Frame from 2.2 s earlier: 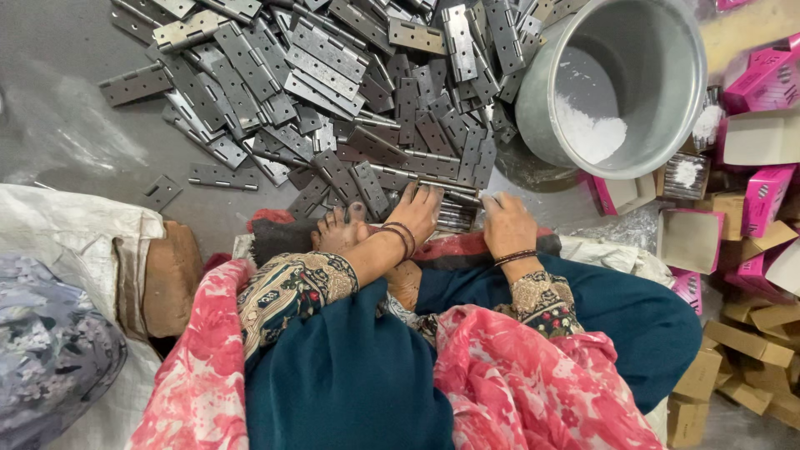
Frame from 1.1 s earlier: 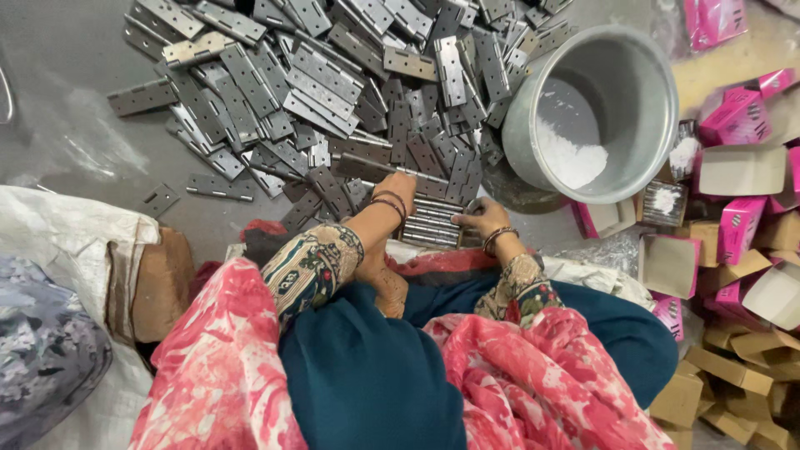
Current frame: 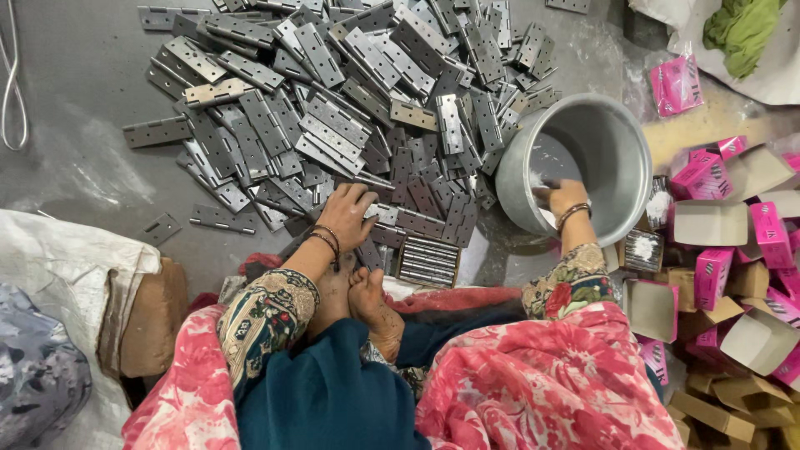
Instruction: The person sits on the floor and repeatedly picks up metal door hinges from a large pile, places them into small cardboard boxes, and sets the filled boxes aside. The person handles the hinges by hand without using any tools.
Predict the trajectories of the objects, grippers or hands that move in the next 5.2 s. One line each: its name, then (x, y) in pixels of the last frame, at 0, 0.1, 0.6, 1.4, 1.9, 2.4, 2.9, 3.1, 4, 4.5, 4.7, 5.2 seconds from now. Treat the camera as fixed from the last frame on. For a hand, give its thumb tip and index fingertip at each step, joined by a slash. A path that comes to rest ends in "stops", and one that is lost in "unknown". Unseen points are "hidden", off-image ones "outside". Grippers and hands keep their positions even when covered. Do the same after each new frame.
small open brown cardboard box: hidden hidden hidden (699, 296) (699, 296) (684, 289) (666, 276) (529, 261) (445, 250) stops
steel door hinge: hidden hidden hidden hidden hidden hidden hidden hidden (482, 208) (481, 244) (478, 243) (501, 227)
left hand: (373, 219)/(374, 196) (373, 218)/(374, 195) (371, 223)/(373, 200) (417, 276)/(434, 265) (412, 270)/(431, 258) (411, 270)/(429, 258) (423, 267)/(441, 254) (424, 262)/(441, 243) (416, 276)/(424, 266) (419, 274)/(422, 268) stops
right hand: (536, 189)/(538, 182) (555, 187)/(557, 179) (430, 272)/(421, 256) (562, 266)/(572, 256) (664, 283)/(672, 284) (689, 282)/(699, 289) (681, 295)/(688, 287) (546, 274)/(547, 266) (485, 214)/(492, 211) (484, 244)/(492, 234) (475, 255)/(489, 234) (499, 237)/(508, 236)

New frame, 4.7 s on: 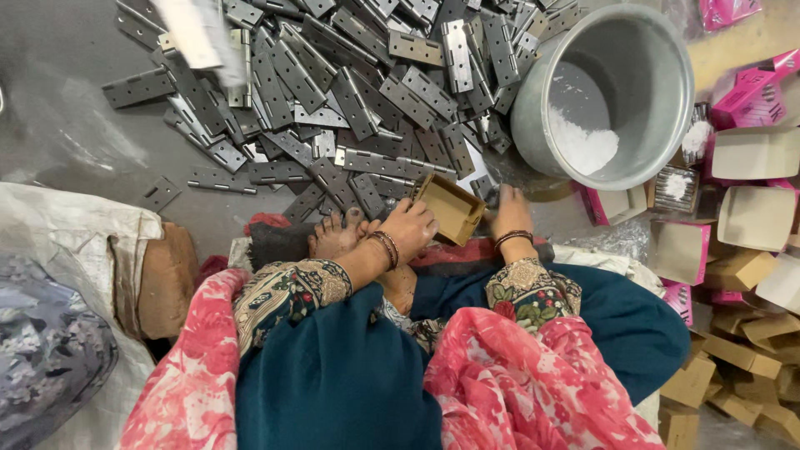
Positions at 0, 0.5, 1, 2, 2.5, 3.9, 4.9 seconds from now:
steel door hinge: (490, 200) (514, 184) (445, 226) (447, 235) hidden hidden hidden
steel door hinge: hidden hidden hidden (517, 180) (442, 202) (452, 235) hidden
steel door hinge: hidden hidden hidden hidden hidden (494, 179) (444, 224)
left hand: (424, 238)/(428, 231) (423, 237)/(425, 232) (423, 246)/(441, 214) (424, 231)/(427, 224) (424, 232)/(429, 223) (429, 231)/(440, 217) (427, 233)/(441, 214)
right hand: (487, 213)/(503, 190) (512, 195)/(523, 193) (449, 230)/(451, 224) (512, 200)/(528, 190) (463, 220)/(462, 203) (513, 190)/(530, 175) (457, 233)/(455, 227)

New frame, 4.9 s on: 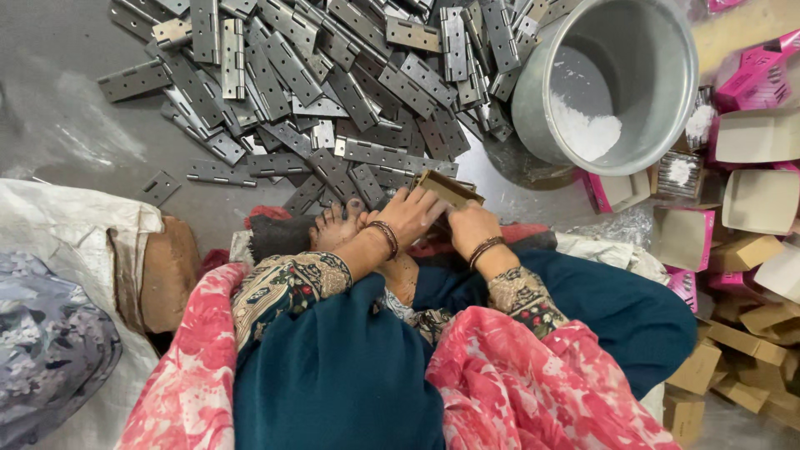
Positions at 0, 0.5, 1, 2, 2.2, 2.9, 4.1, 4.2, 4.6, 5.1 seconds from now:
steel door hinge: (451, 132) (431, 131) (494, 156) (448, 200) (449, 200) (441, 218) hidden hidden hidden hidden
right hand: (455, 224)/(453, 217) (427, 148)/(447, 125) (501, 178)/(511, 167) (464, 202)/(460, 190) (458, 206)/(456, 192) (459, 179)/(453, 175) (460, 208)/(451, 200) (460, 209)/(451, 203) (464, 213)/(454, 205) (462, 215)/(458, 202)

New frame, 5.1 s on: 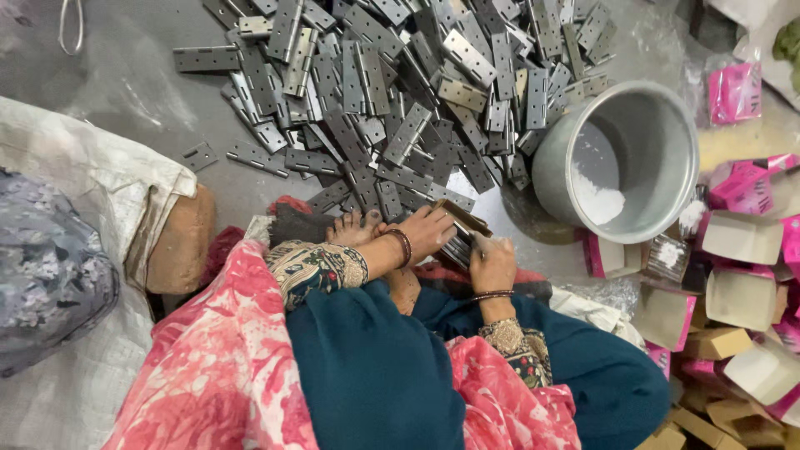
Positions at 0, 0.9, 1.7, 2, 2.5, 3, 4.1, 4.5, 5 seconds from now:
steel door hinge: hidden (486, 208) (518, 207) (454, 232) hidden hidden hidden hidden hidden
steel door hinge: (408, 134) (408, 134) (408, 134) (408, 134) (408, 132) (491, 202) (518, 224) (455, 216) hidden
left hand: (428, 248)/(446, 233) (426, 251)/(455, 225) (433, 244)/(453, 227) (434, 245)/(454, 227) (438, 252)/(467, 234) (436, 245)/(471, 231) (438, 244)/(452, 229) stops
right hand: (475, 248)/(474, 235) (491, 218)/(492, 200) (517, 221)/(527, 215) (469, 243)/(463, 232) (421, 156)/(396, 129) (498, 210)/(505, 194) (518, 234)/(528, 223) (472, 228)/(468, 220) (460, 236)/(460, 217)

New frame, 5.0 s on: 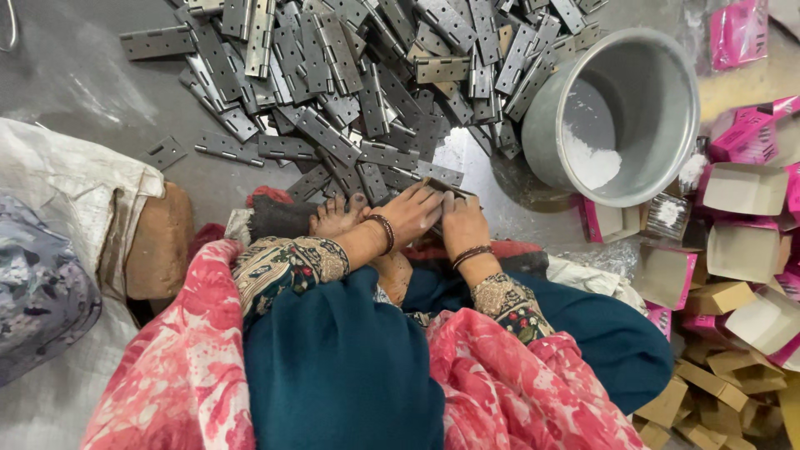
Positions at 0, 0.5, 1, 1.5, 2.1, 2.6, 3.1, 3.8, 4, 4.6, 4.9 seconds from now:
steel door hinge: hidden (485, 119) (496, 112) (484, 181) (461, 205) hidden hidden hidden hidden hidden hidden
steel door hinge: hidden hidden hidden (441, 149) (441, 149) (443, 154) (500, 192) (454, 198) stops
left hand: (426, 222)/(442, 201) (427, 221)/(445, 199) (427, 219)/(443, 199) (421, 224)/(446, 198) (421, 224)/(449, 192) (426, 222)/(437, 201) (423, 225)/(452, 194) (439, 189)/(434, 173) (443, 187)/(432, 173) (437, 190)/(430, 176) (433, 194)/(422, 183)
right hand: (451, 213)/(450, 194) (483, 125)/(490, 107) (482, 122)/(503, 96) (502, 198)/(506, 193) (473, 215)/(475, 210) (463, 160)/(466, 148) (515, 207)/(524, 197) (467, 217)/(477, 204) (473, 213)/(484, 198) (469, 210)/(471, 204) (474, 206)/(473, 208)

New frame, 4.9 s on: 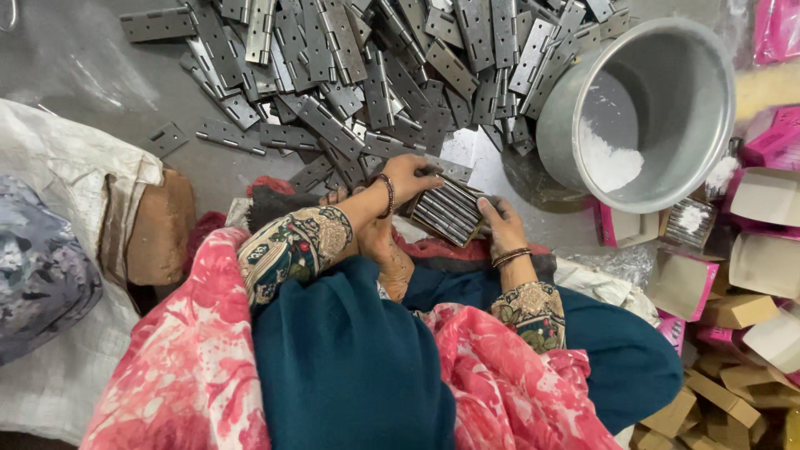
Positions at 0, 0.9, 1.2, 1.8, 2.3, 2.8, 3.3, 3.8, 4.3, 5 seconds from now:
left hand: (439, 184)/(429, 172) (426, 202)/(441, 164) (439, 176)/(439, 164) (444, 174)/(440, 168) (436, 182)/(439, 162) (430, 192)/(439, 163) (432, 193)/(439, 161) (425, 201)/(441, 162) (425, 202)/(442, 159) (441, 214)/(456, 191)

